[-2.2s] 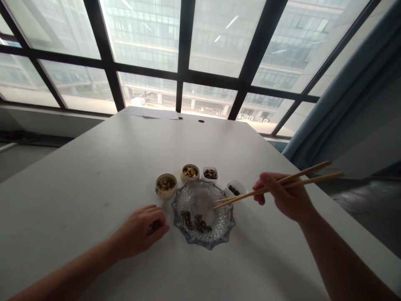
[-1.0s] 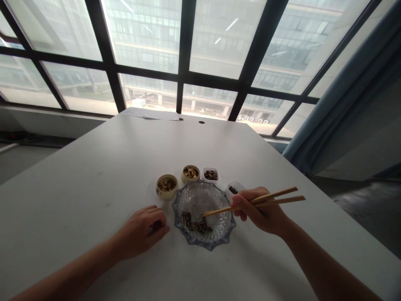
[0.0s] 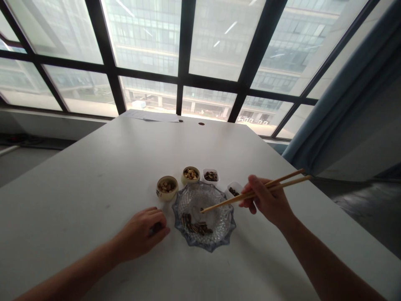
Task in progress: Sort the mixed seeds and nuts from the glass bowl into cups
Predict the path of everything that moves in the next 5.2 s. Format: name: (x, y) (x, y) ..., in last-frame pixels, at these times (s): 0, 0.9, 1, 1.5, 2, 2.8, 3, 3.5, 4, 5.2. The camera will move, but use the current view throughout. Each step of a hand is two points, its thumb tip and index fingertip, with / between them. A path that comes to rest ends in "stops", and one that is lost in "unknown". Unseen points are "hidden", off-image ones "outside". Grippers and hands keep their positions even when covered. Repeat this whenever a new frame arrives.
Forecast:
pair of wooden chopsticks: (254, 192) (300, 176) (286, 187) (252, 213) (254, 209) (293, 206) (291, 200) (276, 190) (239, 210) hidden
striped sunflower seed: hidden hidden hidden hidden (201, 216) (209, 177) (216, 165) hidden hidden hidden
right hand: (248, 176)/(242, 194) (273, 164)/(269, 180) (265, 174)/(259, 191) (231, 206)/(238, 227) (233, 199)/(237, 217) (266, 188)/(253, 195) (264, 179)/(253, 184) (259, 179)/(251, 195) (224, 202)/(224, 219) unknown

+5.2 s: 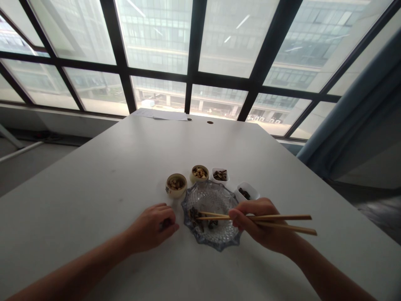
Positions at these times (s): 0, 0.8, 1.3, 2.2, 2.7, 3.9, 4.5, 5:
pair of wooden chopsticks: hidden (248, 213) (256, 222) (250, 220) (251, 221) (247, 216) (264, 193) (311, 196)
small dark seed: hidden hidden hidden hidden hidden (193, 202) (202, 194) hidden

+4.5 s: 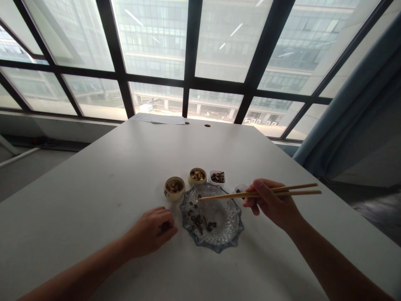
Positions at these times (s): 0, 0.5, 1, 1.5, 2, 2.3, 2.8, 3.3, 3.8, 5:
pair of wooden chopsticks: (259, 193) (302, 195) (246, 212) (247, 222) (253, 221) (249, 226) (248, 222) (259, 218) (283, 183) (270, 216)
small dark seed: hidden hidden (196, 207) (196, 207) (196, 207) (196, 207) (197, 207) (200, 202) (218, 186) hidden
right hand: (255, 181)/(247, 193) (268, 184)/(282, 202) (223, 203)/(227, 217) (223, 213)/(233, 229) (227, 209)/(237, 225) (224, 216)/(229, 229) (224, 213)/(230, 228) (232, 206)/(235, 222) (278, 165)/(269, 181) (240, 214)/(252, 230)

